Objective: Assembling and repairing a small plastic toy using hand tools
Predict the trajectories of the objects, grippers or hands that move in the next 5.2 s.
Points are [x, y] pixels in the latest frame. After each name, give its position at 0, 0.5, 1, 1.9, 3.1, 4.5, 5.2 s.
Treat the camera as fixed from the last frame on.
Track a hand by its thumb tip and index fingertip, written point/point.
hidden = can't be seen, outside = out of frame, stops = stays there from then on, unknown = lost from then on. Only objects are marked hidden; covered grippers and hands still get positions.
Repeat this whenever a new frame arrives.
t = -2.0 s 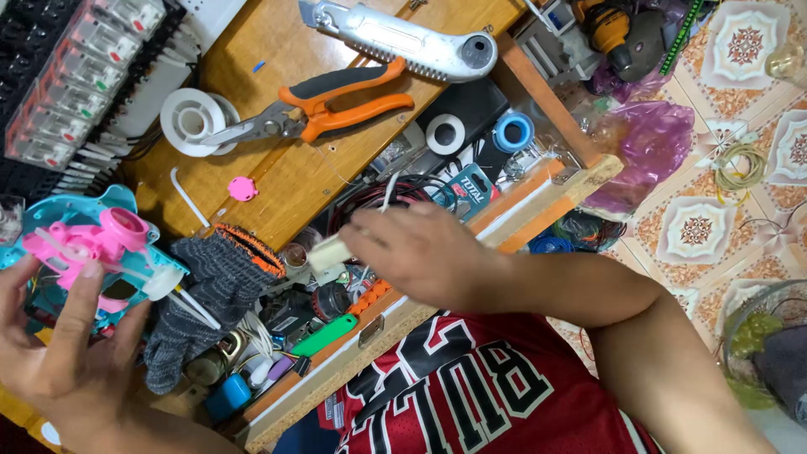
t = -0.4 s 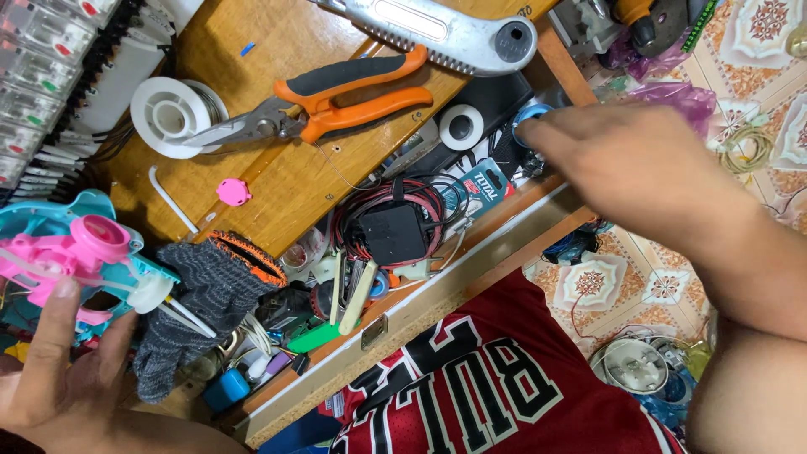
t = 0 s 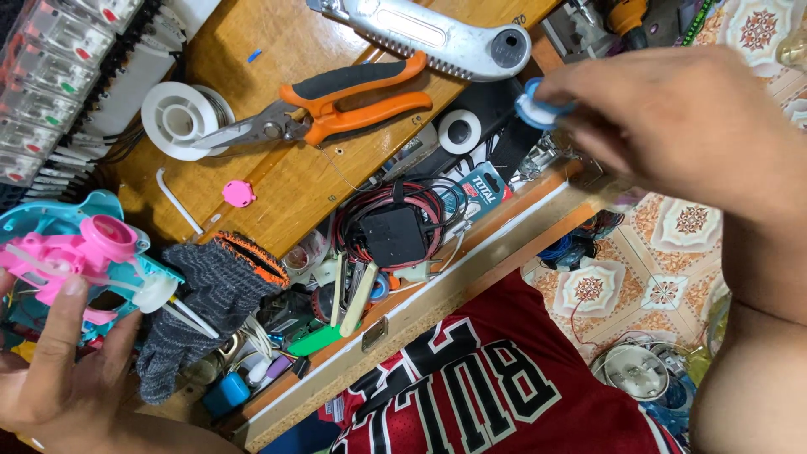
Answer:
blue thread seal tape roll: [542, 103] [530, 125] [466, 181] [465, 193] stops
teal toy shell with pink mechanism: [78, 262] [73, 261] [65, 259] [38, 267] [56, 264] [12, 305] [11, 306]
left hand: [137, 298]/[75, 286] [134, 294]/[72, 284] [126, 301]/[72, 277] [103, 305]/[42, 288] [125, 296]/[62, 286] [96, 319]/outside [93, 317]/outside
right hand: [573, 129]/[548, 95] [565, 146]/[542, 125] [497, 214]/[472, 209] [532, 157]/[509, 146] [544, 158]/[537, 140] [524, 123]/[537, 128] [515, 139]/[528, 130]

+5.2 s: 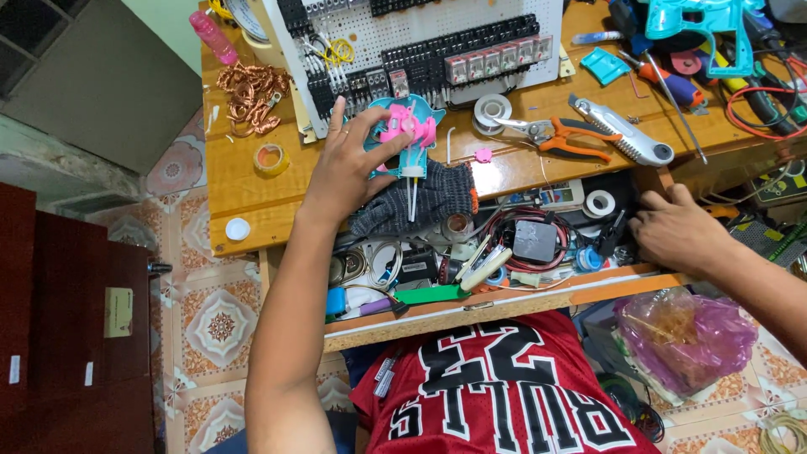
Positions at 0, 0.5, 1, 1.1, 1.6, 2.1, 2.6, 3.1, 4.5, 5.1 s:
right hand: [640, 240]/[651, 238] [661, 256]/[662, 248] [524, 183]/[519, 177] [510, 172]/[510, 163] [509, 168]/[511, 164] [507, 168]/[510, 164] [510, 163]/[517, 160] [505, 154]/[507, 151] [401, 122]/[401, 122] [400, 122]/[405, 127]

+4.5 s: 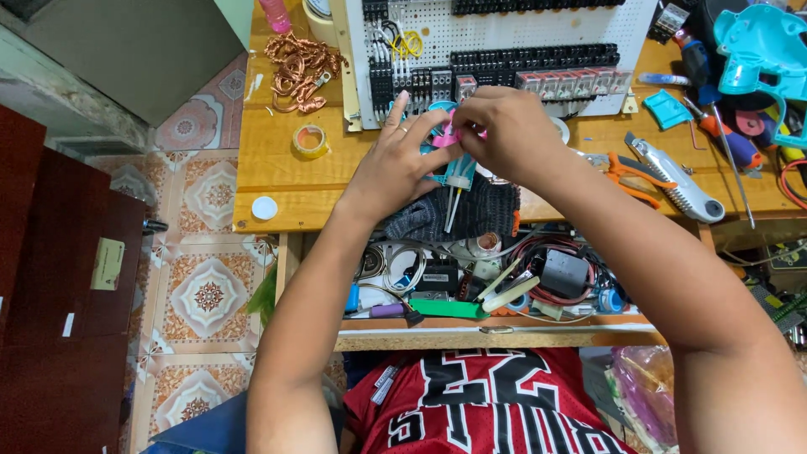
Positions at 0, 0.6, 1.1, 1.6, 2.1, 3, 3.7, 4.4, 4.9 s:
left hand: [435, 183]/[455, 151] [435, 182]/[458, 149] [435, 182]/[464, 146] [438, 180]/[469, 140] [437, 182]/[467, 144] stops
right hand: [459, 131]/[461, 131] [460, 130]/[463, 137] [460, 138]/[458, 137] [470, 137]/[458, 126] [471, 145]/[459, 131] [492, 110]/[488, 107] [471, 124]/[478, 126] [480, 142]/[484, 144] [476, 145]/[479, 142]

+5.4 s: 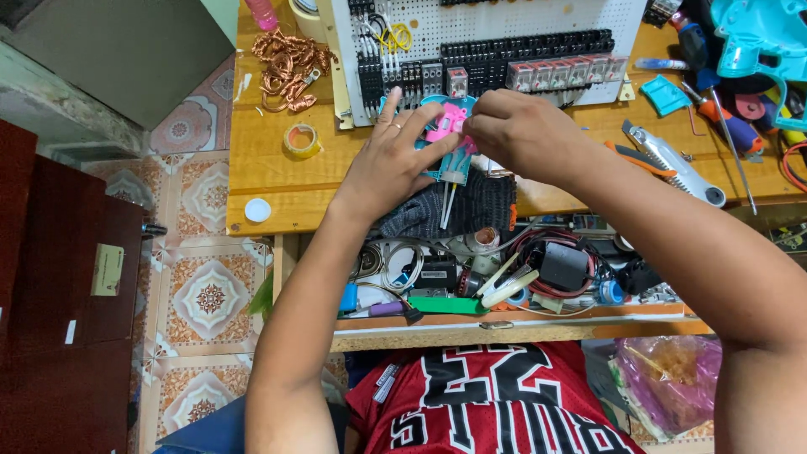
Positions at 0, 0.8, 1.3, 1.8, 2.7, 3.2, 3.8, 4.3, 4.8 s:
right hand: [471, 133]/[479, 134] [474, 129]/[468, 124] [472, 125]/[468, 124] [475, 128]/[470, 129] [472, 131]/[469, 129] [470, 141]/[468, 129] [474, 138]/[473, 131] [465, 139]/[468, 133] [469, 131]/[465, 118]

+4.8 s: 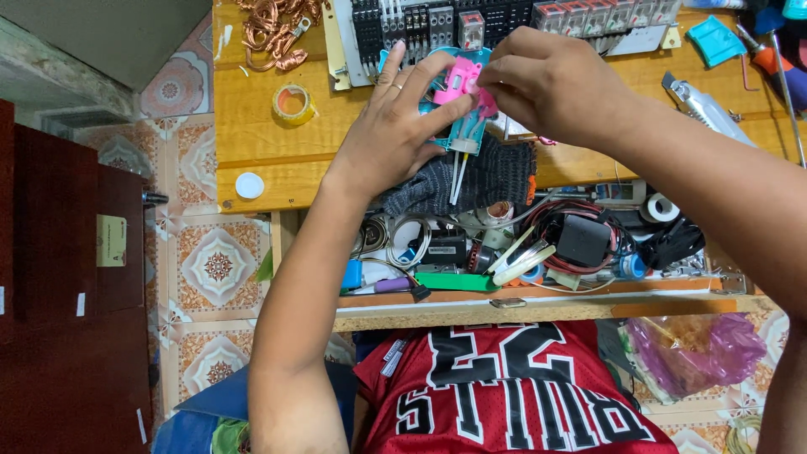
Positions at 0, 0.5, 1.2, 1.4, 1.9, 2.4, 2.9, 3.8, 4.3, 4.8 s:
right hand: [486, 91]/[481, 76] [486, 96]/[485, 83] [488, 101]/[477, 90] [486, 102]/[478, 94] [488, 98]/[485, 87] [487, 81]/[486, 78] [487, 68]/[480, 64] [486, 79]/[485, 66] [485, 80]/[488, 72] [493, 77]/[486, 69]

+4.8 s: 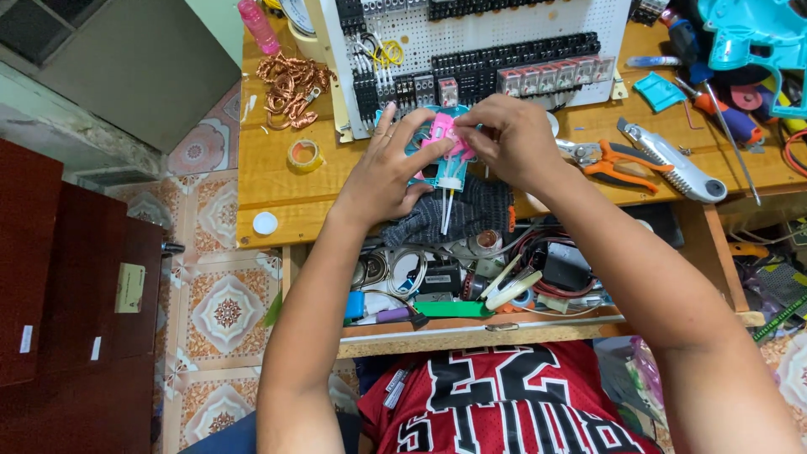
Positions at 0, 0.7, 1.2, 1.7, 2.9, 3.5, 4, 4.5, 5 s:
small pink round cap: hidden hidden [523, 173] [528, 176] [458, 131] stops
left hand: [432, 190]/[454, 142] [427, 185]/[453, 138] [432, 189]/[450, 122] [429, 190]/[448, 121] [434, 192]/[438, 116] [434, 194]/[438, 114] [433, 194]/[438, 115] [430, 191]/[442, 122] [428, 187]/[446, 135]
right hand: [463, 127]/[457, 122] [481, 123]/[479, 116] [535, 180]/[514, 165] [523, 185]/[523, 172] [454, 128]/[451, 122] [454, 128]/[450, 122] [454, 137]/[451, 126] [456, 135]/[453, 131] [458, 136]/[457, 119]

